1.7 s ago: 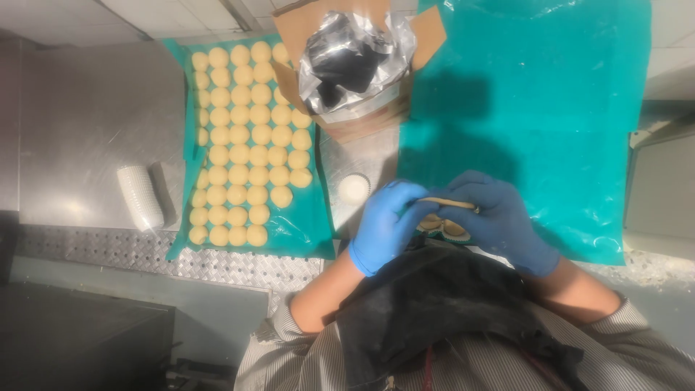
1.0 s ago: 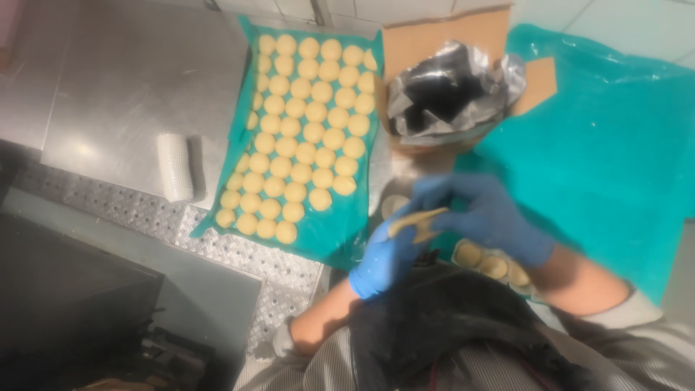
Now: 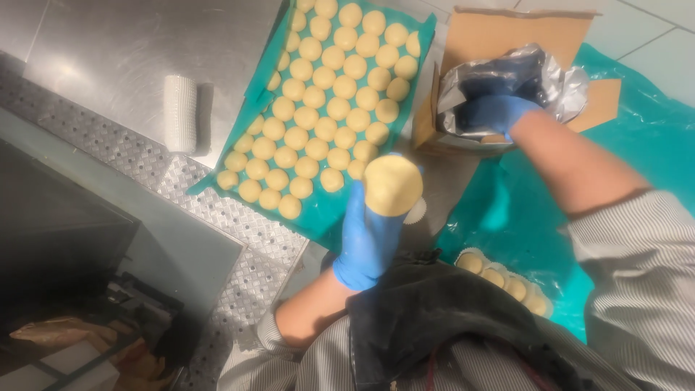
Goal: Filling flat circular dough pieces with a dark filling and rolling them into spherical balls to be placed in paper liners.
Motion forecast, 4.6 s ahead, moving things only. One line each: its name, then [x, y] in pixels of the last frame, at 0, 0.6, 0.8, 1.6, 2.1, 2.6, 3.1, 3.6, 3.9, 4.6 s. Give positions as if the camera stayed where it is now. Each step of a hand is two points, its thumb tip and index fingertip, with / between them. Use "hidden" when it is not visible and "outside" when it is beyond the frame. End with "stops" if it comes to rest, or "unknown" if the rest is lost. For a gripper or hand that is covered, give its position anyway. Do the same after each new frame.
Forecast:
yellow dough piece: [392, 186] [473, 116] [478, 112] [476, 112] [470, 154] [507, 192] [577, 249] [588, 252] [584, 260] [580, 274]
pinch of dark filling: hidden hidden hidden [474, 109] [467, 151] [504, 191] [580, 249] [598, 254] [589, 261] [576, 279]
left hand: [355, 180]/[392, 163] [493, 119]/[479, 87] [487, 105]/[479, 82] [493, 125]/[480, 94] [445, 143]/[480, 131] [493, 165]/[519, 163] [596, 243]/[621, 240] [608, 249]/[610, 235] [594, 248]/[591, 240] [601, 271]/[593, 281]
right hand: [452, 119]/[453, 103] [500, 109]/[481, 96] [496, 104]/[481, 92] [508, 81]/[491, 70] [485, 101]/[470, 93] [560, 181]/[546, 166] [606, 274]/[593, 259] [616, 263]/[623, 241] [609, 270]/[619, 246] [595, 284]/[606, 269]

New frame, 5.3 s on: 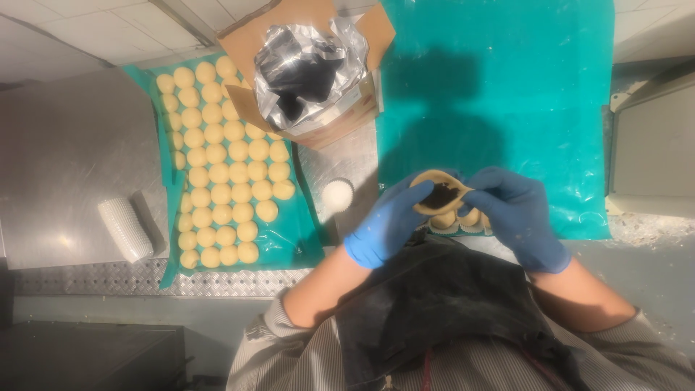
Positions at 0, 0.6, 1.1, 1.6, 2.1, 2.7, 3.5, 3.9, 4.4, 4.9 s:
yellow dough piece: [439, 192] [447, 209] [441, 197] [446, 213] [438, 195] [448, 202] [445, 206] [440, 194] [445, 216] [441, 203]
pinch of dark filling: [439, 195] [448, 209] [441, 200] [439, 218] [442, 209] [447, 196] hidden hidden hidden hidden
left hand: [433, 184]/[442, 169] [459, 201]/[470, 187] [452, 185]/[465, 180] [447, 201]/[465, 188] [447, 186]/[465, 169] [450, 198]/[468, 172] [448, 195]/[463, 170] [443, 190]/[459, 174] [443, 203]/[461, 174] [449, 198]/[463, 188]
right hand: [460, 194]/[463, 191] [460, 216]/[466, 187] [462, 198]/[465, 198] [462, 211]/[460, 197] [458, 203]/[461, 200] [459, 204]/[465, 204] [462, 209]/[465, 202] [458, 202]/[461, 199] [454, 218]/[459, 203] [456, 225]/[456, 222]

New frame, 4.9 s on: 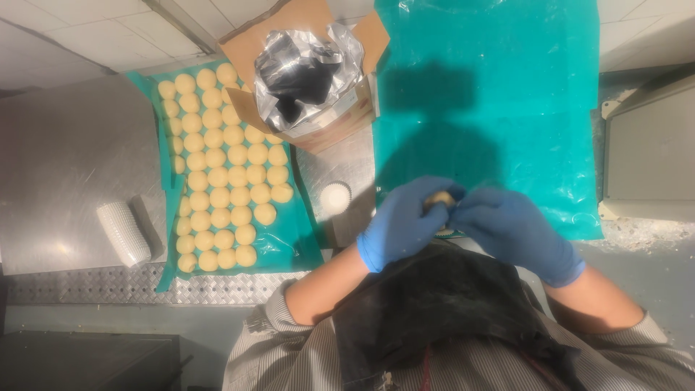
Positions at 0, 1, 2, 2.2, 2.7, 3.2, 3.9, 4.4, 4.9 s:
yellow dough piece: [439, 202] [433, 235] [434, 197] [423, 200] [420, 209] [421, 199] [424, 199] [429, 206] [433, 210]
left hand: [446, 196]/[459, 187] [432, 211]/[463, 182] [432, 205]/[443, 143] [384, 168]/[443, 160] [381, 176]/[429, 149] [371, 177]/[421, 146] [396, 167]/[440, 158] [421, 167]/[456, 165] [458, 211]/[460, 195]
right hand: [454, 223]/[455, 220] [437, 257]/[449, 242] [448, 199]/[452, 197] [436, 210]/[445, 191] [441, 202]/[436, 196] [435, 203]/[433, 201] [437, 221]/[432, 191] [448, 217]/[439, 209] [468, 195]/[458, 184]

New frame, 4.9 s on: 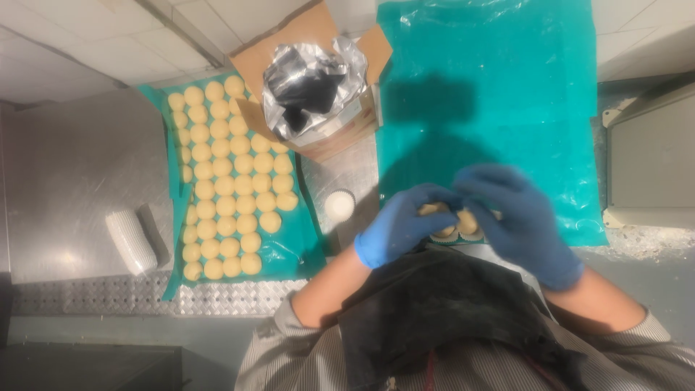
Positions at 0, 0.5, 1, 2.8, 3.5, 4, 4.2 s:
yellow dough piece: [433, 215] [409, 205] [425, 229] [390, 237] [487, 200] [444, 197] [453, 197]
white paper liner: [340, 204] [340, 204] [340, 204] [340, 204] [341, 200] [420, 174] [439, 183]
left hand: [458, 216]/[460, 200] [402, 176]/[434, 162] [361, 162]/[439, 131] [329, 195]/[374, 154] [349, 210]/[344, 214] [407, 198]/[411, 194] [450, 202]/[419, 151]
right hand: [468, 200]/[458, 189] [498, 194]/[502, 169] [407, 251]/[408, 208] [376, 253]/[371, 220] [477, 179]/[471, 180] [432, 177]/[435, 190] [459, 177]/[460, 180]

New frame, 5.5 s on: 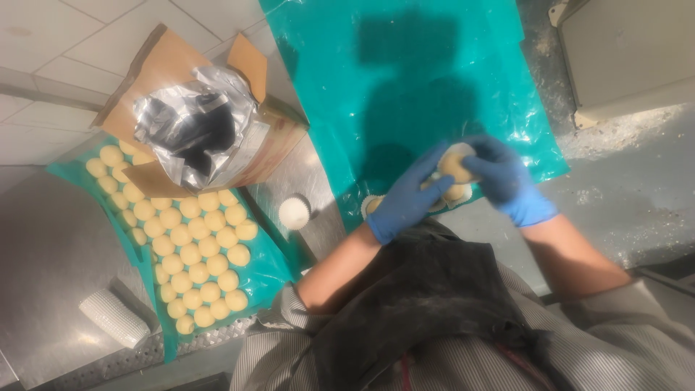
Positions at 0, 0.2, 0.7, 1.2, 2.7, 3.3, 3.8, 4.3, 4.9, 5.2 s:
yellow dough piece: [456, 165] [487, 159] [467, 189] [467, 189] hidden hidden hidden hidden hidden hidden
yellow dough piece: [238, 255] [238, 255] [238, 255] [242, 251] [341, 209] [354, 207] [360, 209] stops
white paper liner: [458, 161] [486, 157] [457, 192] stops
left hand: [452, 174]/[445, 142] [423, 185]/[420, 168] [295, 218]/[296, 206] [227, 252]/[232, 248] [328, 220]/[312, 195] [338, 217]/[323, 199] [342, 220]/[330, 205] [341, 217]/[333, 205] [341, 220]/[333, 205] [341, 217]/[338, 208]
right hand: [456, 157]/[458, 134] [488, 154]/[493, 138] [466, 172]/[470, 158] [433, 168]/[427, 160] [343, 210]/[345, 199] [355, 197]/[355, 195] [355, 212]/[353, 202] [356, 218]/[350, 201] [356, 212]/[356, 207] [352, 222]/[348, 201]

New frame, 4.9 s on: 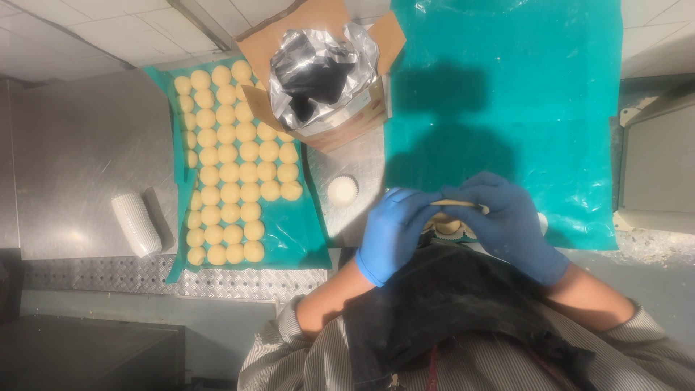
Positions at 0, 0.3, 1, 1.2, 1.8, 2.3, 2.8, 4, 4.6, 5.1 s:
yellow dough piece: [454, 204] [451, 207] [449, 206] [454, 209] [455, 208] [453, 207] [450, 212] [445, 215] [357, 225] [261, 239]
left hand: [440, 207]/[436, 192] [436, 206]/[436, 197] [440, 214]/[430, 190] [439, 207]/[432, 202] [443, 214]/[438, 205] [447, 219]/[434, 195] [437, 213]/[431, 205] [439, 222]/[430, 207] [372, 238]/[364, 179] [219, 243]/[249, 213]
right hand: [448, 207]/[449, 202] [442, 214]/[445, 195] [452, 205]/[453, 201] [443, 221]/[445, 196] [446, 215]/[449, 213] [448, 212]/[449, 209] [451, 213]/[452, 198] [447, 213]/[449, 219] [367, 222]/[370, 219] [293, 116]/[294, 101]

